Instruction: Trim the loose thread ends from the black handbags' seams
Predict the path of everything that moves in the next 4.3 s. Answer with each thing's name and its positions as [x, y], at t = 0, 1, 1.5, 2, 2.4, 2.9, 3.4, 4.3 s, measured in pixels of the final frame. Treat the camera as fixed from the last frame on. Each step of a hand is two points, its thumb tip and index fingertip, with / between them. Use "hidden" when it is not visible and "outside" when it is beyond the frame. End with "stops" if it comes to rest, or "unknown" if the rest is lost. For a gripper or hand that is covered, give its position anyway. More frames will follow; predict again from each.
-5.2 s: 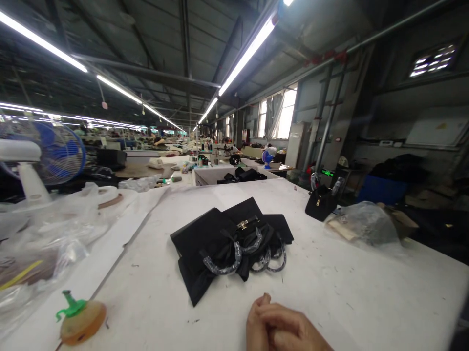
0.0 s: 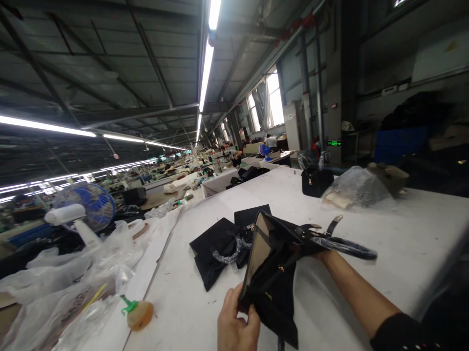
black handbag with wrapped handles: [275, 273] [284, 282] [286, 285] [285, 285] [282, 285] [263, 289] [260, 294] [267, 297]
left hand: [252, 302]/[250, 283] [262, 303]/[263, 286] [253, 315]/[258, 296] [259, 314]/[261, 295] [256, 316]/[259, 298] [232, 316]/[239, 309] [229, 314]/[233, 279] [238, 289]/[241, 276]

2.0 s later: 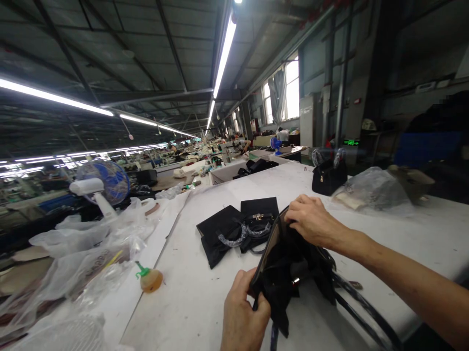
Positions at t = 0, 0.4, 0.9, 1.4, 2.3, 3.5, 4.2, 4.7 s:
black handbag with wrapped handles: [292, 268] [288, 268] [269, 269] [266, 273] [273, 277] [275, 269] stops
left hand: [265, 290]/[268, 274] [262, 292]/[265, 277] [239, 288]/[246, 284] [237, 286]/[241, 257] [247, 266]/[249, 256] [250, 252]/[250, 253] [251, 252]/[250, 256] [263, 239]/[258, 248]
right hand: [292, 221]/[288, 225] [301, 249]/[292, 260] [277, 245]/[280, 248] [249, 255]/[255, 258] [251, 249]/[258, 255] [268, 226]/[273, 229] [269, 225]/[273, 228] [273, 225]/[277, 229]

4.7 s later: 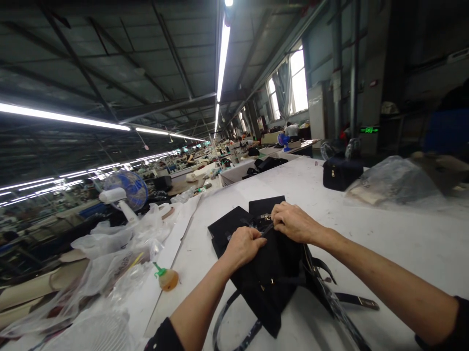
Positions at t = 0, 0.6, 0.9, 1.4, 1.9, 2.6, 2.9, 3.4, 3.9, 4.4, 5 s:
black handbag with wrapped handles: [275, 271] [279, 274] [279, 274] [282, 275] [279, 273] [276, 271] [266, 280] [262, 283] [268, 267] [272, 263] [274, 262]
left hand: [264, 241]/[260, 250] [271, 233]/[276, 232] [275, 230]/[273, 233] [277, 230]/[275, 233] [277, 229]/[279, 228] [266, 227]/[264, 233] [243, 243]/[239, 252] [246, 238]/[248, 224] [243, 243]/[244, 232] [254, 231]/[252, 233] [255, 222]/[254, 225]
right hand: [276, 227]/[280, 230] [280, 223]/[282, 228] [280, 223]/[281, 228] [290, 225]/[290, 226] [286, 220]/[288, 224] [289, 217]/[286, 215] [301, 246]/[295, 227] [280, 271]/[278, 244] [290, 247]/[289, 233] [291, 242]/[289, 233] [289, 234]/[288, 228]

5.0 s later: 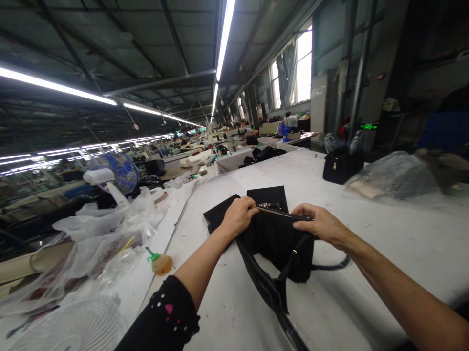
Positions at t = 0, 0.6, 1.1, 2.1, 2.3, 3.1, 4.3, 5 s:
left hand: [258, 209]/[256, 213] [257, 208]/[254, 211] [256, 208]/[253, 211] [250, 208]/[250, 210] [250, 208]/[249, 209] [246, 229]/[246, 218] [249, 220]/[244, 219] [242, 222]/[242, 223]
right hand: [295, 224]/[293, 217] [289, 219]/[289, 216] [286, 215]/[287, 220] [263, 210]/[266, 213] [263, 210]/[267, 213] [266, 210]/[265, 211] [259, 208]/[261, 210] [253, 212]/[250, 212]

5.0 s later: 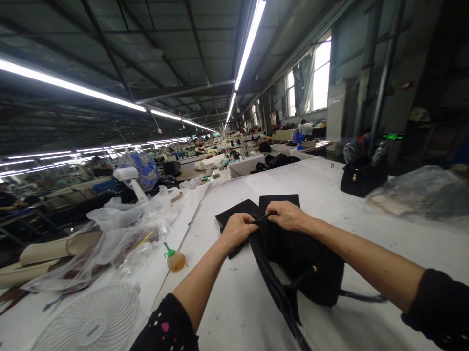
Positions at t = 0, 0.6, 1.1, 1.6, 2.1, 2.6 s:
black handbag with wrapped handles: [295, 265] [295, 267] [294, 267] [262, 274] stops
left hand: [258, 227]/[258, 228] [257, 228]/[256, 229] [259, 228]/[258, 227] [253, 235]/[261, 230] [259, 229]/[259, 231] [247, 245]/[256, 239]
right hand: [269, 218]/[266, 218] [267, 223]/[260, 222] [262, 223]/[264, 223] [267, 223]/[266, 222] [267, 224]/[270, 224] [279, 226]/[285, 228]

